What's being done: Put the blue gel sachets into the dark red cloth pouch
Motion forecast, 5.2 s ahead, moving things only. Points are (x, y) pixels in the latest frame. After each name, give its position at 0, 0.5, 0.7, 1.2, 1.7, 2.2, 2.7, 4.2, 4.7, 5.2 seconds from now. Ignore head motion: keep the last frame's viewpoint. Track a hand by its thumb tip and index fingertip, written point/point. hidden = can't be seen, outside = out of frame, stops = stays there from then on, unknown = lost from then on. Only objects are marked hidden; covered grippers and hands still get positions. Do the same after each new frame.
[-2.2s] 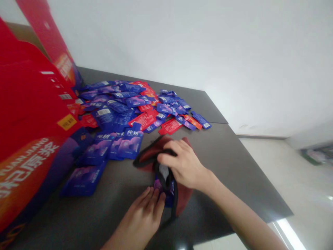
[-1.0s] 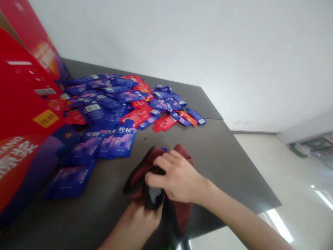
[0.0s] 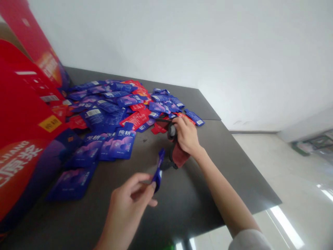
dark red cloth pouch with black trim: (177, 142) (190, 146) (216, 150) (167, 172) (163, 160) (154, 170) hidden (165, 175) (177, 145) (192, 149)
blue gel sachet: (158, 171) (162, 196) (156, 187) (155, 189) (156, 186) (159, 198) (159, 182) hidden (159, 183) hidden
left hand: (153, 178)/(154, 176) (147, 233)/(158, 219) (145, 221)/(164, 212) (157, 224)/(165, 215) (158, 222)/(165, 216) (158, 219)/(165, 213) (149, 217)/(165, 202) (157, 213)/(166, 209) (143, 190)/(129, 193) unknown
right hand: (176, 122)/(171, 121) (200, 128)/(193, 124) (235, 131)/(224, 126) (155, 165)/(147, 161) (151, 158)/(143, 155) (145, 175)/(138, 175) unknown

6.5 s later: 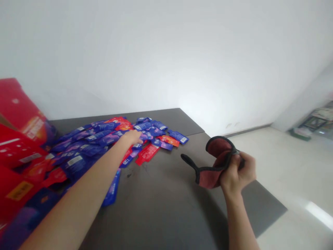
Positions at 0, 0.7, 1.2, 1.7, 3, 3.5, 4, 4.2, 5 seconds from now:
dark red cloth pouch with black trim: (216, 163) (203, 165) (152, 213) (147, 233) (148, 230) (143, 239) (143, 208) (146, 227) (146, 181)
blue gel sachet: (143, 137) (148, 205) (142, 218) (141, 196) hidden hidden (137, 221) (138, 221) (141, 221)
left hand: (144, 139)/(143, 134) (146, 221)/(144, 201) (132, 247)/(141, 234) outside/(140, 238) outside/(140, 245) outside outside/(142, 248) outside outside/(142, 240)
right hand: (235, 155)/(233, 154) (216, 155)/(215, 153) (161, 180)/(157, 179) (135, 227)/(129, 228) (131, 230)/(129, 217) (128, 220)/(126, 219) (130, 188)/(130, 186) (131, 222)/(125, 223) (133, 177)/(130, 177)

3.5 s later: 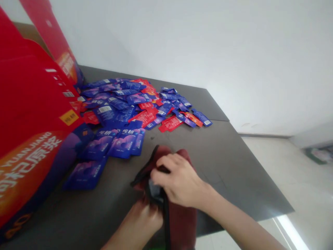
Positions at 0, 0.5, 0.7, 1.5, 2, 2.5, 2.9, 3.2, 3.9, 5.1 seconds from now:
dark red cloth pouch with black trim: (171, 191) (170, 168) (167, 183) (168, 148) (168, 158) (168, 165) (190, 142) (211, 166) (176, 161) (169, 152)
blue gel sachet: hidden (160, 177) (161, 177) (163, 177) (163, 179) (160, 178) (162, 181) stops
left hand: (149, 208)/(157, 204) (149, 205)/(160, 196) (151, 205)/(159, 198) (149, 203)/(161, 191) (151, 202)/(161, 191) (153, 198)/(163, 192) (140, 205)/(134, 206) (140, 197)/(150, 191) (151, 200)/(162, 194) (146, 207)/(162, 196)
right hand: (158, 173)/(154, 172) (162, 149)/(159, 147) (155, 176)/(148, 175) (158, 141)/(153, 140) (156, 149)/(150, 148) (158, 155)/(152, 153) (197, 124)/(193, 119) (220, 138)/(206, 129) (171, 140)/(168, 139) (164, 136)/(160, 135)

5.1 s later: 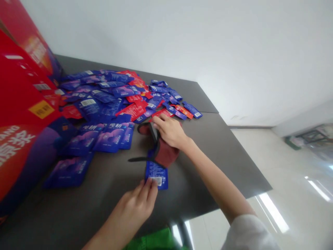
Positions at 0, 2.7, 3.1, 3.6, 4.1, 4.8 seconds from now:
dark red cloth pouch with black trim: (161, 142) (220, 131) (229, 133) (240, 137) (242, 137) (202, 161)
blue gel sachet: (157, 172) (94, 136) (103, 132) (97, 135) stops
blue gel sachet: (176, 112) (176, 112) (176, 112) (176, 111) (181, 122) (161, 173)
red gel sachet: (161, 115) (161, 115) (161, 115) (161, 115) (159, 121) (159, 125)
left hand: (140, 195)/(155, 185) (100, 138)/(95, 128) (111, 138)/(109, 123) (189, 123)/(188, 116) (178, 130)/(182, 127) (164, 193)/(166, 179)
right hand: (155, 127)/(152, 126) (244, 123)/(242, 110) (254, 124)/(254, 113) (265, 134)/(267, 126) (268, 135)/(269, 126) (216, 144)/(211, 132)

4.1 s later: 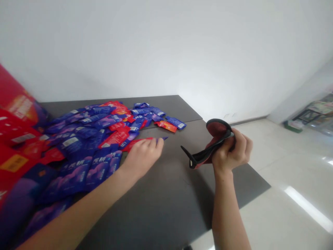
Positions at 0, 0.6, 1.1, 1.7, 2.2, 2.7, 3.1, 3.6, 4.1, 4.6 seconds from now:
dark red cloth pouch with black trim: (212, 144) (161, 183) (151, 204) (142, 156) (152, 170) (149, 192) (152, 160) (150, 174) (147, 192) (136, 194)
blue gel sachet: (160, 140) (143, 201) (123, 230) (140, 203) (141, 202) (142, 202) (142, 202) (144, 197) (150, 207) (156, 218)
red gel sachet: (136, 144) (132, 151) (132, 151) (135, 134) (139, 135) stops
left hand: (154, 150)/(159, 145) (148, 224)/(150, 206) outside/(131, 242) (126, 242)/(143, 223) (131, 234)/(146, 218) (129, 237)/(144, 219) (135, 237)/(148, 222) (138, 233)/(149, 218) outside/(147, 240) (139, 236)/(147, 226)
right hand: (231, 137)/(230, 129) (173, 163)/(163, 153) (133, 193)/(127, 192) (139, 136)/(138, 136) (140, 160)/(138, 159) (124, 220)/(122, 190) (143, 145)/(141, 144) unknown

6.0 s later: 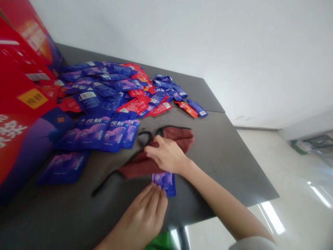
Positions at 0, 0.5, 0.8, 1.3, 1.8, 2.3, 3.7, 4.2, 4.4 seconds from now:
dark red cloth pouch with black trim: (159, 153) (163, 168) (167, 129) (174, 131) (185, 130) (168, 183) (164, 164) (171, 161) (165, 153)
blue gel sachet: (164, 181) (164, 175) (163, 171) (165, 172) (171, 197) (177, 155) (174, 191) (174, 190) (168, 182)
left hand: (157, 204)/(164, 193) (153, 203)/(161, 199) (152, 200)/(165, 192) (159, 192)/(167, 194) (145, 218)/(155, 202) (149, 206)/(158, 206) (159, 198)/(165, 198) (156, 198)/(167, 194) (158, 197)/(169, 191)
right hand: (149, 152)/(145, 148) (155, 186)/(151, 185) (158, 127)/(158, 127) (163, 134)/(162, 133) (194, 125)/(191, 122) (165, 190)/(159, 184) (157, 176)/(151, 171) (167, 164)/(165, 162) (157, 159)/(154, 158)

